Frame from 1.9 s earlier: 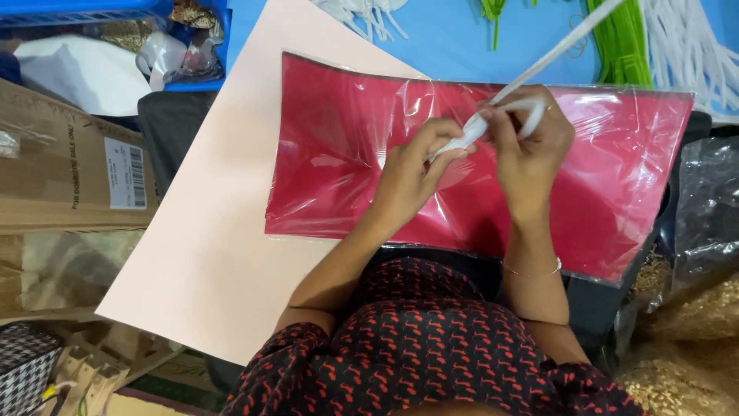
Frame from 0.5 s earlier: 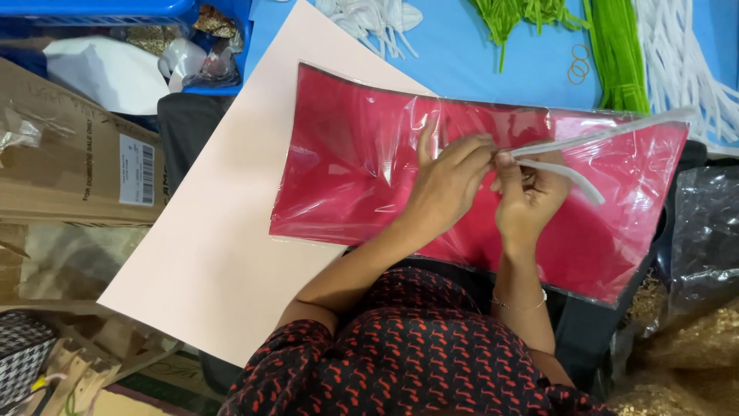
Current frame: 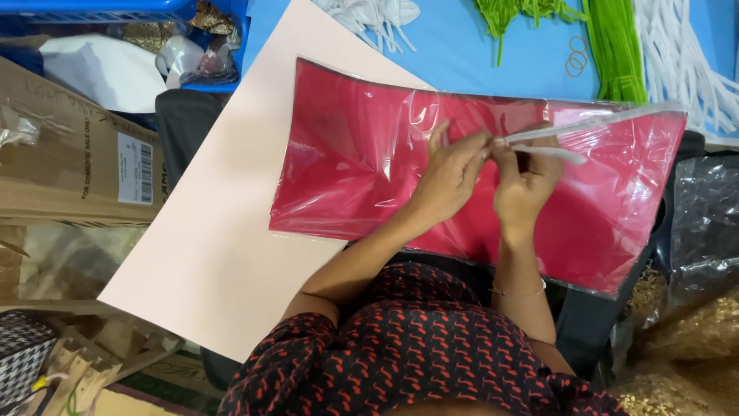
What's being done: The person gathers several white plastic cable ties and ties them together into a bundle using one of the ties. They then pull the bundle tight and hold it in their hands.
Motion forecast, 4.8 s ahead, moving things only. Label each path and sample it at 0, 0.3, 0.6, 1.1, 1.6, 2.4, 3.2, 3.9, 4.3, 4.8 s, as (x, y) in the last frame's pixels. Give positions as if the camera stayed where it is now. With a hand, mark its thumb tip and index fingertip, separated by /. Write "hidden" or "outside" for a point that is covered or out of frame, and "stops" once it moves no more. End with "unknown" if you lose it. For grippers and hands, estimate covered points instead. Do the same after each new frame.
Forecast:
bunch of white pipe-cleaner-like ties: (503, 141) (505, 146) (515, 153) (508, 150) (503, 155) (497, 142) (484, 135) (480, 126) (488, 130) (498, 137)
left hand: (486, 154)/(499, 147) (485, 152)/(496, 159) (492, 164)/(494, 160) (497, 165)/(496, 145) (491, 161)/(489, 159) (483, 150)/(488, 161) (465, 149)/(476, 144) (458, 144)/(470, 143) (463, 146)/(476, 144) (470, 153)/(482, 157)
right hand: (495, 139)/(502, 148) (498, 141)/(503, 150) (511, 148)/(519, 160) (513, 137)/(520, 149) (499, 148)/(504, 161) (503, 130)/(510, 140) (488, 131)/(483, 141) (482, 118)/(484, 122) (500, 107)/(483, 114) (519, 109)/(504, 124)

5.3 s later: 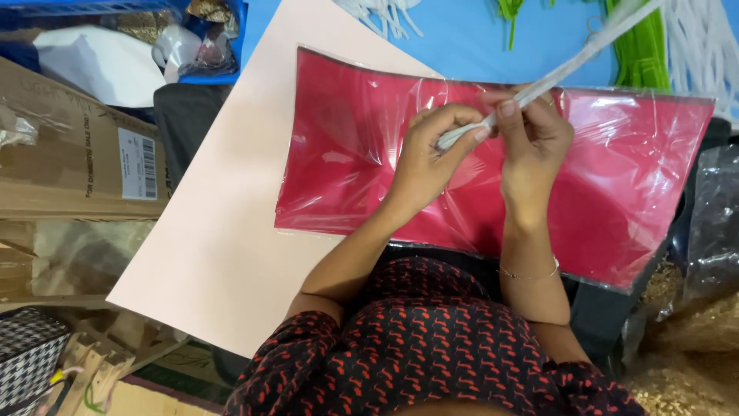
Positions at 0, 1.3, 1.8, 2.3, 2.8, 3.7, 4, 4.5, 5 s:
bunch of white pipe-cleaner-like ties: (498, 116) (489, 107) (473, 77) (480, 82) (497, 116) (500, 149) (497, 131) (509, 145) (511, 199)
left hand: (490, 132)/(489, 120) (462, 125)/(469, 123) (461, 84)/(465, 81) (474, 82)/(479, 84) (487, 119)/(494, 123) (496, 151)/(476, 161) (502, 138)/(498, 138) (508, 124)/(494, 133) (497, 208)/(462, 227)
right hand: (505, 96)/(490, 92) (490, 97)/(497, 110) (463, 138)/(464, 133) (385, 178)/(400, 175) (510, 112)/(511, 125) (524, 138)/(524, 147) (517, 137)/(523, 140) (515, 141)/(515, 146) (507, 196)/(498, 191)

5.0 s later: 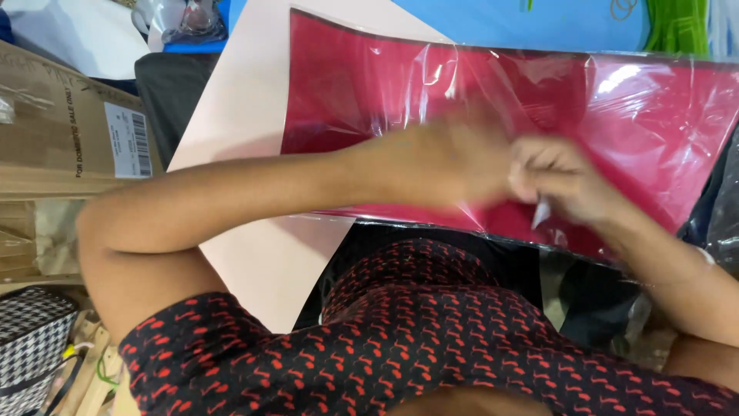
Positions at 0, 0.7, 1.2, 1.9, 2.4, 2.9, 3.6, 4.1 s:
bunch of white pipe-cleaner-like ties: (525, 185) (466, 145) (470, 122) (549, 39) (531, 117) (551, 90) (520, 112) (521, 118)
left hand: (511, 195)/(472, 215) (474, 143)/(462, 161) (485, 136)/(485, 122) (515, 76)/outside (505, 104)/(524, 69) (451, 100)/(449, 71) (510, 133)/(509, 119) (514, 136)/(518, 126)
right hand: (521, 180)/(510, 175) (495, 141)/(492, 142) (511, 124)/(502, 130) (538, 66)/(539, 65) (514, 132)/(518, 123) (536, 113)/(533, 109) (534, 122)/(552, 107) (541, 110)/(559, 109)

